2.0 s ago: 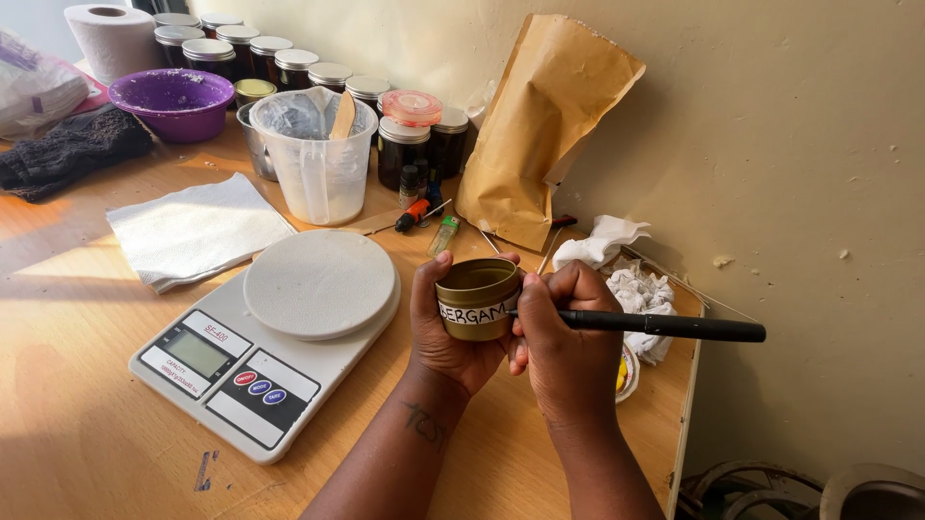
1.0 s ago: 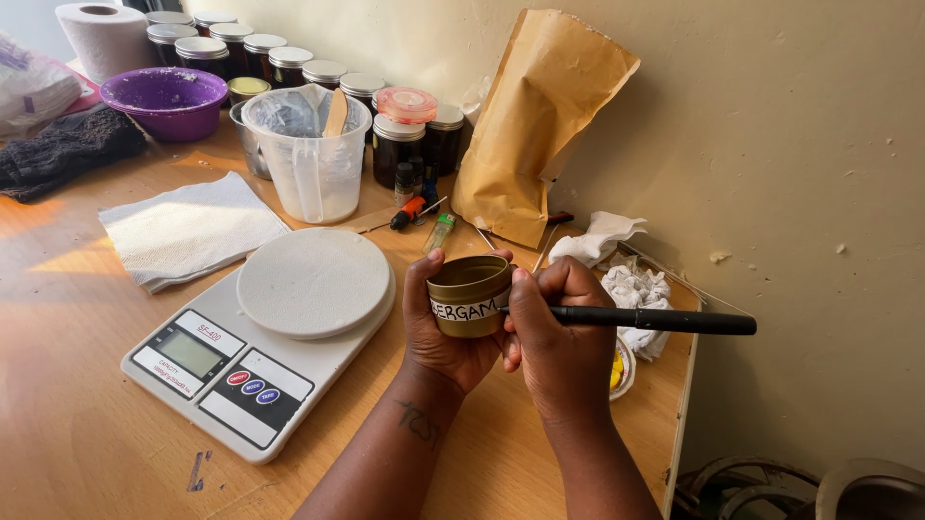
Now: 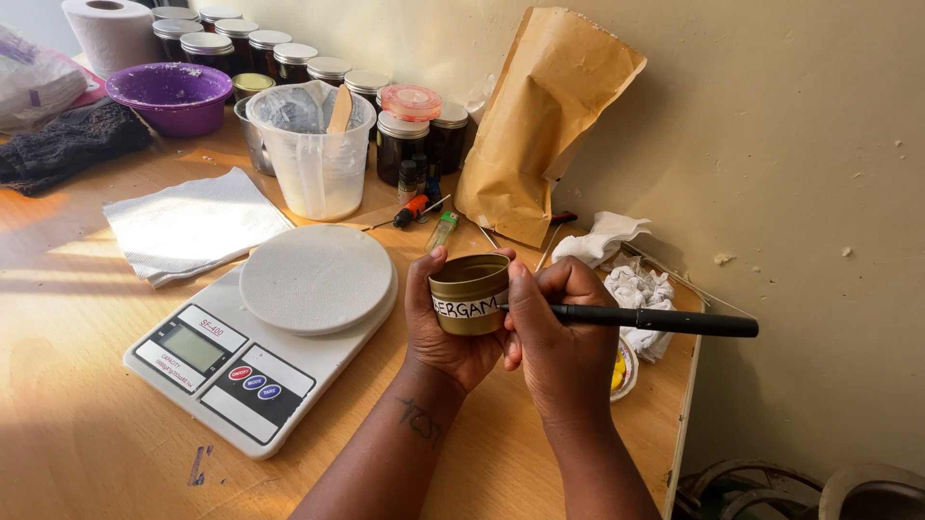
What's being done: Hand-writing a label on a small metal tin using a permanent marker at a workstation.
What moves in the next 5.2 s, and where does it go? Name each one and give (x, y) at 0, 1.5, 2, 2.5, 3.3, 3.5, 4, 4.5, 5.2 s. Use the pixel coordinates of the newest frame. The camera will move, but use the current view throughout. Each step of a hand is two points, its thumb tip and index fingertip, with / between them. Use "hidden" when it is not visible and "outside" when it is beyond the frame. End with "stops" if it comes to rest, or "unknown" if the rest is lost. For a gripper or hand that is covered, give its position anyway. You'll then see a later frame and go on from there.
small gold metal tin with white label: (471, 295) (458, 306) (469, 299) (455, 287) (445, 292) stops
black permanent marker: (629, 318) (573, 206) (641, 215) (614, 241) (584, 242) (585, 251) (580, 250) stops
left hand: (441, 256)/(514, 253) (438, 257)/(498, 248) (442, 254)/(500, 265) (421, 252)/(482, 243) (416, 252)/(480, 269) (420, 250)/(489, 250) stops
right hand: (519, 267)/(522, 305) (466, 275)/(525, 285) (498, 196)/(516, 231) (498, 209)/(495, 236) (470, 238)/(475, 270) (469, 259)/(484, 282) (467, 261)/(482, 283) (467, 264)/(482, 283) (468, 257)/(483, 281)

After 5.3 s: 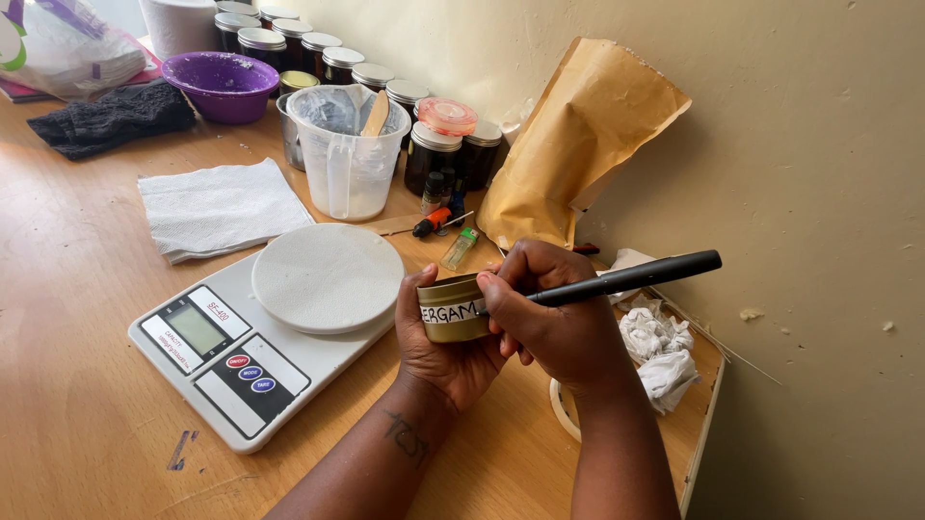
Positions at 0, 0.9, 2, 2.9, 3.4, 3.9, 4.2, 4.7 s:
small gold metal tin with white label: (455, 309) (457, 314) (483, 316) stops
black permanent marker: (600, 286) (647, 303) (646, 382) (641, 384) (638, 378) stops
left hand: (436, 267)/(501, 270) (428, 276)/(490, 275) (452, 270)/(537, 276) (457, 271)/(531, 285) (453, 279)/(532, 286) stops
right hand: (479, 283)/(495, 305) (554, 227)/(546, 258) (544, 298)/(534, 332) (538, 298)/(541, 336) (534, 301)/(531, 338) stops

